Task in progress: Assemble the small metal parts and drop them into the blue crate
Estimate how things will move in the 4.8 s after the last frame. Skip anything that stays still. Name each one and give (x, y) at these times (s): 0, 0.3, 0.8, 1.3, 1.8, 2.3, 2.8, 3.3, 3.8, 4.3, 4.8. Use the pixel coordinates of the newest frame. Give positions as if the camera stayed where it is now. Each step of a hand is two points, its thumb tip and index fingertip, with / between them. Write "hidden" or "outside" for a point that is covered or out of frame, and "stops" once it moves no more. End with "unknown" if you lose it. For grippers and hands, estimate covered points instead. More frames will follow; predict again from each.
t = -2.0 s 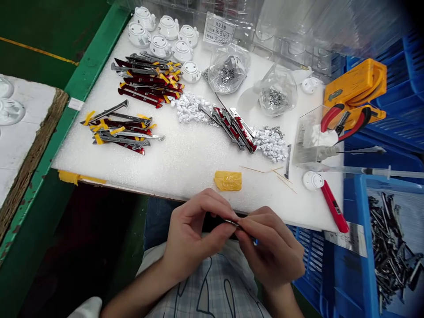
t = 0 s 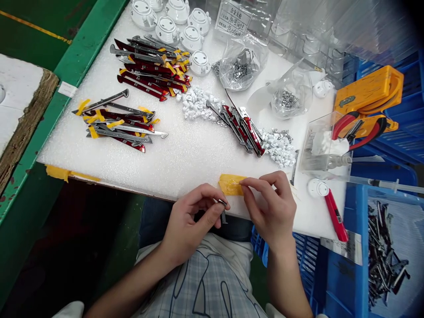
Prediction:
wooden toothpick: (238, 184) (238, 182) (233, 187) (236, 189) (240, 182) (238, 183) (238, 182) (254, 181) (236, 197) (230, 199) (231, 200)
left hand: (227, 202)/(225, 206) (226, 202)/(225, 207) (236, 206)/(225, 209) (237, 208)/(225, 209) (224, 203)/(226, 206) (226, 203)/(228, 206) stops
right hand: (246, 184)/(240, 183) (246, 182)/(238, 182) (245, 187)/(242, 186) (245, 187)/(244, 187) (248, 182)/(243, 181) (246, 184)/(242, 183) (247, 183)/(242, 182) (260, 182)/(255, 183) (248, 196)/(243, 198) (242, 197)/(236, 200) (243, 197)/(237, 201)

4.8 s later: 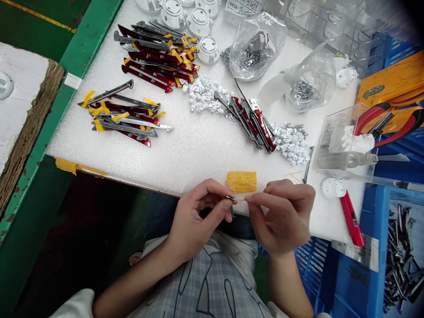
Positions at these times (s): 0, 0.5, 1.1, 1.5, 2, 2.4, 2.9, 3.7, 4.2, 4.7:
wooden toothpick: (242, 200) (241, 201) (241, 199) (242, 200) (241, 199) (251, 182) (243, 182) (246, 197) (241, 198) (251, 199)
right hand: (251, 195)/(246, 199) (252, 196)/(247, 199) (251, 195)/(245, 198) (252, 194)/(247, 198) (251, 195)/(246, 198) (262, 183)/(258, 183) (253, 182)/(249, 182) (258, 193)/(253, 195) (251, 195)/(245, 197) (262, 195)/(258, 196)

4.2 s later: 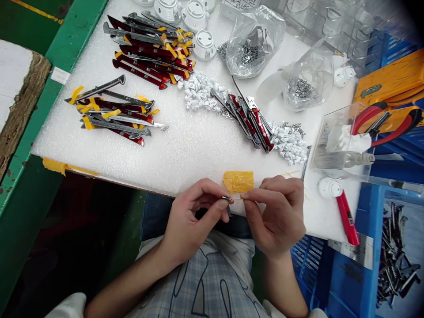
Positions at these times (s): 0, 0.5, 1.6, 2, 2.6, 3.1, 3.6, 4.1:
wooden toothpick: (238, 199) (248, 199) (273, 178) stops
long thin metal tool: hidden hidden (406, 155) (385, 209) (287, 201) (288, 202) outside hidden
left hand: (231, 198)/(228, 202) (228, 198)/(230, 203) (222, 195)/(228, 200) (228, 198)/(229, 204) (231, 199)/(227, 203) (233, 197)/(227, 203) (226, 195)/(227, 201) (225, 197)/(229, 201)
right hand: (248, 195)/(242, 198) (259, 196)/(255, 196) outside/(397, 164) outside/(376, 208) (319, 191)/(303, 198) (319, 194)/(305, 202) outside unknown

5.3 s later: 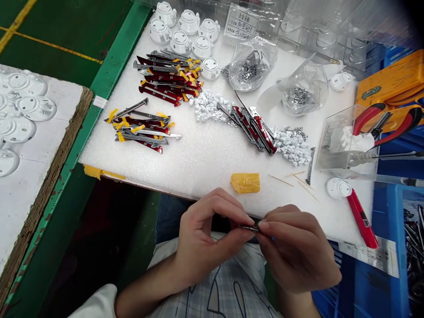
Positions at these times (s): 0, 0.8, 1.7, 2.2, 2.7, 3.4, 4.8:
slim dark metal part: (252, 229) (263, 223) (391, 259) outside hidden hidden hidden
translucent glue bottle: (270, 99) (270, 99) (270, 99) (270, 99) (270, 99) (321, 82) (303, 189)
left hand: (269, 229)/(255, 235) (239, 216)/(242, 224) (238, 209)/(240, 222) (238, 208)/(239, 223) (234, 207)/(233, 222) (210, 175)/(215, 186) (222, 176)/(223, 186)
right hand: (256, 226)/(256, 228) (270, 222)/(263, 223) unknown

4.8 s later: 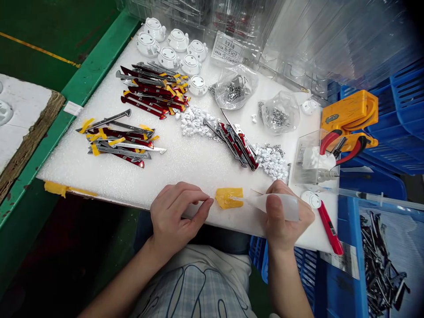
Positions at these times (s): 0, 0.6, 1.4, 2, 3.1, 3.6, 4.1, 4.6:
translucent glue bottle: (282, 207) (281, 206) (281, 204) (281, 205) (282, 205) (283, 205) (305, 172) (265, 125)
right hand: (265, 193)/(270, 218) (264, 191)/(270, 218) (264, 190)/(271, 219) (265, 191)/(272, 218) (268, 192)/(274, 218) (268, 191)/(273, 218) (311, 171)/(279, 177) (259, 119)/(264, 119)

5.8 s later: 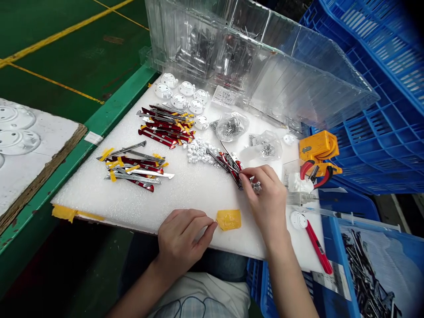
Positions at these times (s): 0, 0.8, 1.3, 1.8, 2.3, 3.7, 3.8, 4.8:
slim dark metal part: (243, 178) (228, 258) (244, 253) (245, 257) (242, 259) (244, 272) (246, 276) (244, 259)
left hand: (211, 215)/(212, 227) (224, 242)/(227, 253) (228, 250)/(243, 256) (234, 253)/(243, 258) (246, 263)/(244, 267) (256, 266)/(258, 274) (254, 269)/(257, 274) (219, 251)/(229, 268)
right hand: (242, 174)/(239, 176) (250, 262)/(239, 269) (241, 259)/(244, 246) (236, 253)/(253, 254) (237, 255)/(249, 259) (226, 270)/(223, 274) (223, 271)/(220, 276) (253, 258)/(254, 259)

